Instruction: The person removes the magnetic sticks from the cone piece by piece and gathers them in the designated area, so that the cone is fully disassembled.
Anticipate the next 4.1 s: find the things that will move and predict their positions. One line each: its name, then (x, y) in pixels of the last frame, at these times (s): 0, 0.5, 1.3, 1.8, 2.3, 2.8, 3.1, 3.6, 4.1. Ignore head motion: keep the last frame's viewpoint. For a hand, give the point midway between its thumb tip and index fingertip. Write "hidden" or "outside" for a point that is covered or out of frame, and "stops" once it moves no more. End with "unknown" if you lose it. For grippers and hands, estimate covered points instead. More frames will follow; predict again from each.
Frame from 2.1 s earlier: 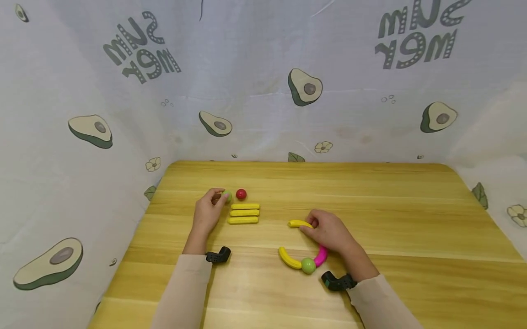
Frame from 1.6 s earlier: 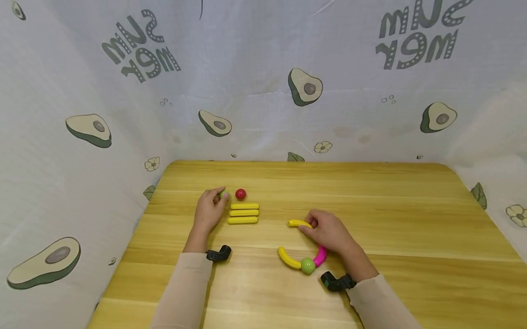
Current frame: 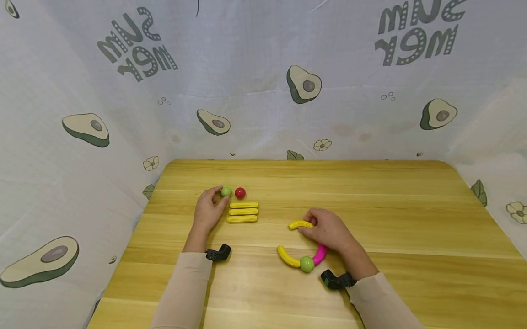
green magnetic ball: (306, 264) (306, 264) (304, 262) (285, 232) (277, 214) (285, 209) (286, 210) stops
green magnetic ball: hidden hidden hidden (318, 235) (305, 233) (302, 235) (302, 235) stops
curved yellow magnetic stick: (301, 224) (302, 223) (303, 221) (317, 215) (313, 217) (311, 219) (312, 220) (333, 208) (344, 203)
curved yellow magnetic stick: (287, 258) (287, 258) (285, 254) (283, 213) (285, 200) (299, 200) (300, 200) (302, 202) (305, 203)
curved pink magnetic stick: (321, 254) (321, 254) (320, 252) (302, 242) (292, 235) stops
left hand: (234, 192) (234, 192) (236, 183) (294, 217) (314, 236) (314, 239) (314, 240) stops
right hand: (313, 229) (313, 228) (316, 226) (328, 218) (322, 220) (320, 224) (323, 224) (345, 209) (357, 206)

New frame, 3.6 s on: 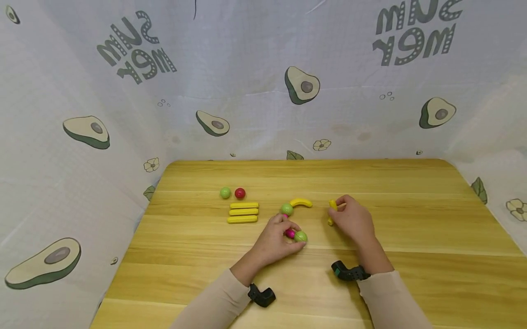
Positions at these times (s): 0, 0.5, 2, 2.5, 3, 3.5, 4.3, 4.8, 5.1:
green magnetic ball: (287, 210) (289, 211) (291, 225) (291, 227) (291, 228) (291, 228) (289, 225) (288, 224) (284, 221)
green magnetic ball: (301, 238) (301, 239) (297, 260) (298, 262) (300, 263) (302, 262) (305, 257) (306, 254) (313, 244)
curved yellow magnetic stick: (333, 208) (343, 203) (345, 207) stops
curved yellow magnetic stick: (301, 202) (305, 204) (307, 221) (306, 224) (319, 209) (359, 196) (353, 204) stops
curved pink magnetic stick: (288, 231) (290, 232) (287, 243) (286, 246) (287, 249) (289, 249) (290, 247) (291, 246) (296, 240)
left hand: (313, 241) (314, 243) (305, 225) (305, 229) stops
right hand: (344, 210) (356, 206) (315, 224) (314, 226) (329, 211) (369, 198) (366, 204) (328, 211) (308, 237)

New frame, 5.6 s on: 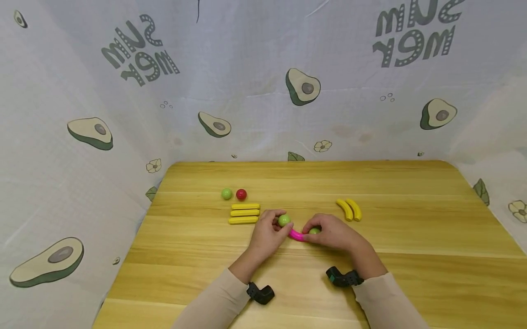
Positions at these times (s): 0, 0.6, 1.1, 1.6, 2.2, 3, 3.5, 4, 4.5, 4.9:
green magnetic ball: (283, 220) (229, 189) (211, 195) stops
green magnetic ball: (315, 232) (313, 230) (313, 230) (314, 230) (313, 230) (313, 230) (315, 243) (307, 250) (300, 244) (300, 244)
curved pink magnetic stick: (296, 236) (294, 228) (294, 228) (294, 228) (294, 228) (294, 228) (299, 228) (301, 229) (306, 224) (307, 224)
left hand: (300, 220) (241, 188) (219, 195) (222, 197) (223, 196) (223, 196) (220, 193) (221, 188) (274, 203) (310, 242)
right hand: (313, 239) (312, 236) (312, 235) (312, 235) (312, 235) (312, 235) (313, 234) (309, 232) (309, 224) (312, 226)

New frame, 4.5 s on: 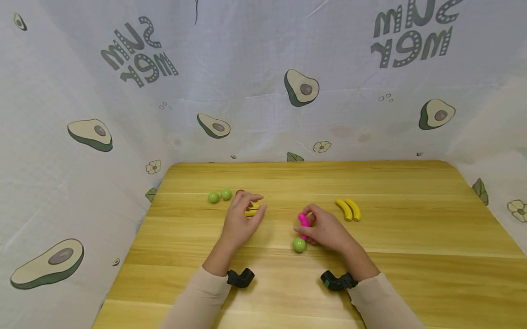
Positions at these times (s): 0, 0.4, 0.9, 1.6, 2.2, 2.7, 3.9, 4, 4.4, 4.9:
green magnetic ball: (299, 244) (299, 244) (297, 244) (295, 241) (294, 243) (293, 242) (293, 241) (293, 241) (290, 236) (235, 198)
curved pink magnetic stick: (305, 225) (306, 224) (305, 226) (303, 223) (307, 219) (337, 200) (362, 206) stops
left hand: (273, 204) (309, 242) (311, 248) (309, 244) (307, 247) (309, 246) (311, 244) (311, 244) (305, 237) (247, 197)
right hand: (308, 225) (311, 226) (310, 224) (309, 223) (313, 219) (346, 201) (375, 207) stops

